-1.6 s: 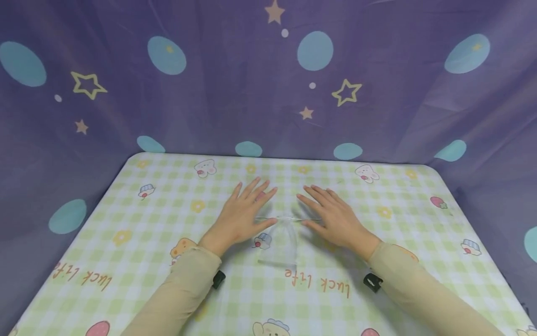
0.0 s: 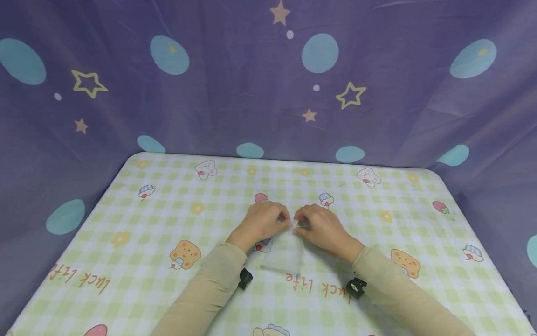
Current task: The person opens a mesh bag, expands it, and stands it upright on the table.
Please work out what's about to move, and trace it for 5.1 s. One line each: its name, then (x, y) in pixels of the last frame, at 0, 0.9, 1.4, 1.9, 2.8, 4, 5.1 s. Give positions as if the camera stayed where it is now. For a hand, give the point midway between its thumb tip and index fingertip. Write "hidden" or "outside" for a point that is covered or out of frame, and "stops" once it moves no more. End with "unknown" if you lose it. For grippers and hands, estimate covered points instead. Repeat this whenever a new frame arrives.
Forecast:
sheer white mesh drawstring bag: (283, 249) (293, 243) (291, 242) (290, 242) (290, 241) (289, 234) (293, 233)
left hand: (283, 223) (282, 220) (283, 217) (282, 216) (280, 214) (275, 209) (273, 210)
right hand: (288, 225) (293, 215) (294, 217) (296, 216) (300, 215) (303, 212) (306, 211)

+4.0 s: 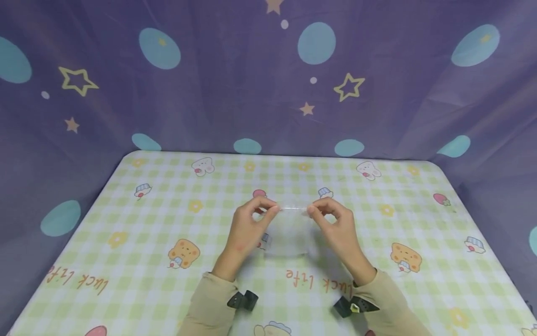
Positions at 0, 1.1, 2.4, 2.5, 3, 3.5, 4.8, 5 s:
sheer white mesh drawstring bag: (288, 232) (291, 231) (291, 228) (291, 228) (293, 234) (292, 236) (290, 213) (290, 210)
left hand: (273, 207) (271, 208) (267, 207) (267, 207) (266, 211) (264, 215) (269, 211) (268, 210)
right hand: (302, 209) (305, 208) (310, 209) (310, 210) (311, 211) (310, 213) (315, 200) (310, 202)

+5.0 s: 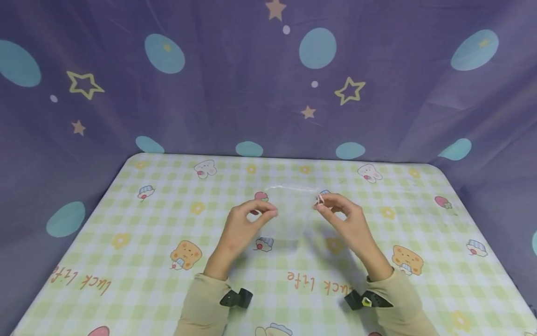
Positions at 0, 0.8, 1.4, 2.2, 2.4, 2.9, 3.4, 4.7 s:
sheer white mesh drawstring bag: (291, 212) (293, 209) (308, 197) (297, 213) (292, 228) (293, 231) stops
left hand: (270, 212) (268, 209) (267, 207) (271, 217) (269, 217) (274, 218) (282, 217) (284, 218)
right hand: (312, 204) (307, 210) (318, 200) (312, 204) (315, 205) (305, 214) (294, 221) (290, 215)

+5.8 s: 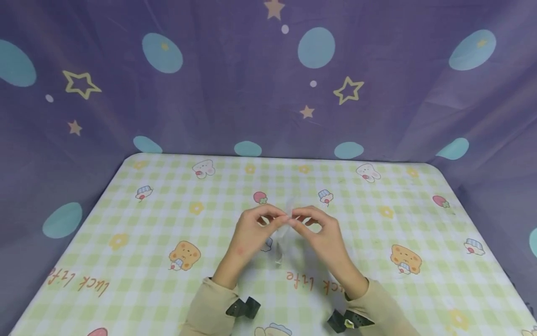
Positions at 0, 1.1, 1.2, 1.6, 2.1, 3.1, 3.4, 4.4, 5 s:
sheer white mesh drawstring bag: (286, 230) (290, 241) (290, 241) (293, 238) (290, 224) (289, 235) (286, 230) (288, 224) (293, 219)

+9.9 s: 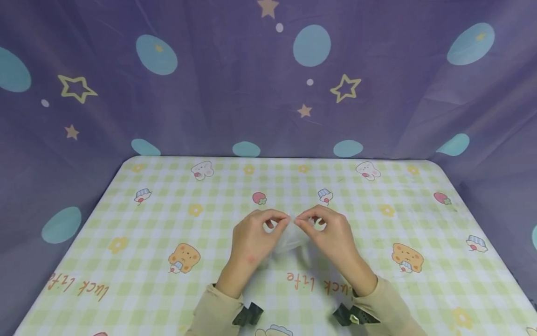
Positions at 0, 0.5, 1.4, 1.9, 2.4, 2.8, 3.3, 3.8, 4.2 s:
left hand: (282, 219) (277, 214) (275, 214) (272, 212) (285, 220) (278, 221) (281, 218) (284, 221) (274, 217)

